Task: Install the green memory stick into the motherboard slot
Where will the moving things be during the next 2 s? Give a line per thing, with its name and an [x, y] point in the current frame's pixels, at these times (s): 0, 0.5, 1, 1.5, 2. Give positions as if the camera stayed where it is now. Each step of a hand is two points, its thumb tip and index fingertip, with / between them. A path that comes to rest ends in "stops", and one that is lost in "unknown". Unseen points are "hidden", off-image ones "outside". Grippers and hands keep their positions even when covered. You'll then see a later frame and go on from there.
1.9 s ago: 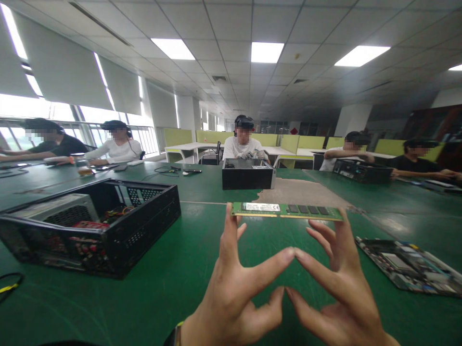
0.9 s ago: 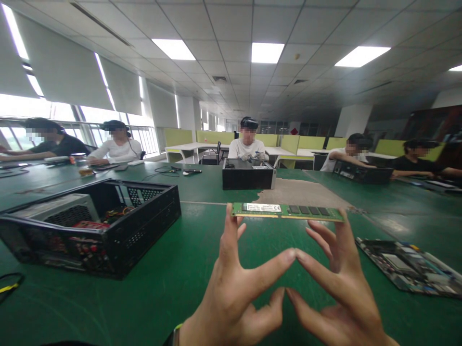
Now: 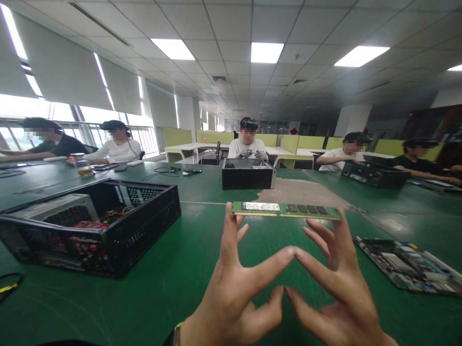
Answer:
green memory stick with white label: [285, 210] [281, 207] [270, 207] stops
left hand: [268, 283]/[290, 255] [267, 279]/[285, 248] [266, 275]/[274, 235] [265, 277]/[270, 231] [264, 278]/[269, 229]
right hand: [297, 283]/[297, 256] [292, 277]/[290, 247] [284, 271]/[280, 235] [284, 273]/[279, 233] [283, 273]/[277, 231]

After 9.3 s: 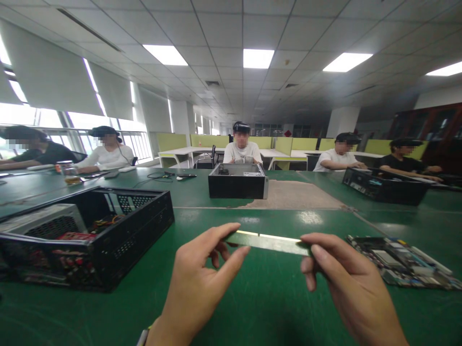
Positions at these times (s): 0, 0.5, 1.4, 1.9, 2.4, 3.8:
green memory stick with white label: [269, 243] [274, 261] [265, 260] [268, 279] [271, 290] [271, 242]
left hand: [243, 249]/[241, 231] [253, 266]/[251, 272] [250, 260]/[246, 248] [278, 300]/[268, 271] [260, 259]/[257, 288] [246, 243]/[246, 233]
right hand: [315, 249]/[302, 242] [321, 251]/[314, 242] [309, 244]/[301, 239] [304, 249]/[297, 246] [285, 254]/[266, 277] [303, 255]/[301, 251]

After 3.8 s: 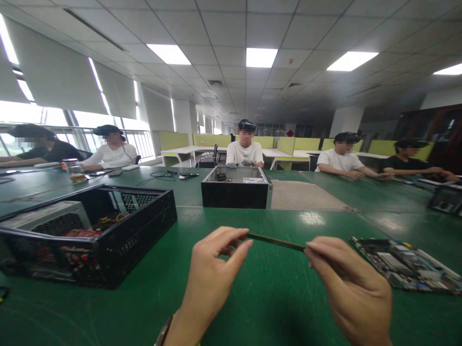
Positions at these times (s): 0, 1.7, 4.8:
green memory stick with white label: [276, 242] [224, 276] hidden
left hand: [251, 243]/[250, 233] [222, 291]/[221, 289] unknown

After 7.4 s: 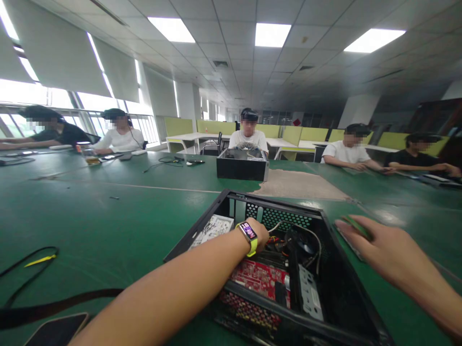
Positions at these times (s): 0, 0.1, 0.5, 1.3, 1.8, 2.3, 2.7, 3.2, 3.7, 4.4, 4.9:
green memory stick with white label: hidden hidden hidden [287, 249] [268, 236] [259, 229] [272, 222] [273, 218] [275, 217] [274, 216] [271, 220]
open black computer case: [271, 269] [269, 270] [229, 249] [132, 217] stops
plain green memory stick: [357, 227] [352, 228] [333, 235] stops
left hand: [260, 255]/[262, 246] [272, 248]/[268, 240] unknown
right hand: [329, 235]/[331, 232] [353, 258]/[346, 260] [292, 236]/[280, 248] [298, 236]/[287, 230] [292, 243]/[290, 235] [290, 244]/[285, 232] [281, 256]/[300, 227] [275, 277]/[303, 223] [277, 279]/[307, 222] [282, 269]/[307, 223] [286, 254]/[300, 222]

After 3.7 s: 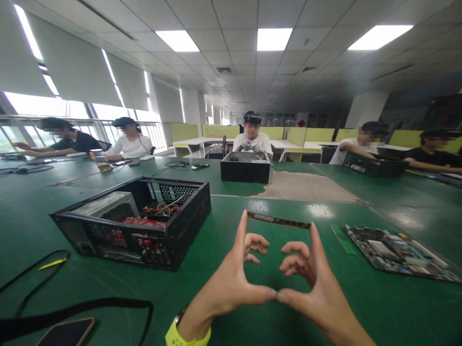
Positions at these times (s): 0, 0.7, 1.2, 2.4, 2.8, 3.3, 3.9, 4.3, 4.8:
green memory stick with white label: [279, 220] [278, 219] [275, 224] [273, 233] [273, 231] [275, 224] [279, 215] [293, 217] [288, 215]
left hand: [276, 297]/[245, 214] [275, 277]/[242, 212] [266, 252]/[244, 215] [264, 247]/[249, 222] [266, 250]/[246, 219] [269, 252]/[248, 218] [285, 314]/[276, 252] [291, 332]/[286, 252] [285, 321]/[282, 243]
right hand: [282, 288]/[313, 226] [287, 276]/[314, 227] [291, 260]/[306, 225] [296, 254]/[296, 233] [295, 253]/[297, 231] [287, 263]/[304, 226] [288, 318]/[289, 256] [295, 325]/[296, 256] [294, 331]/[296, 244]

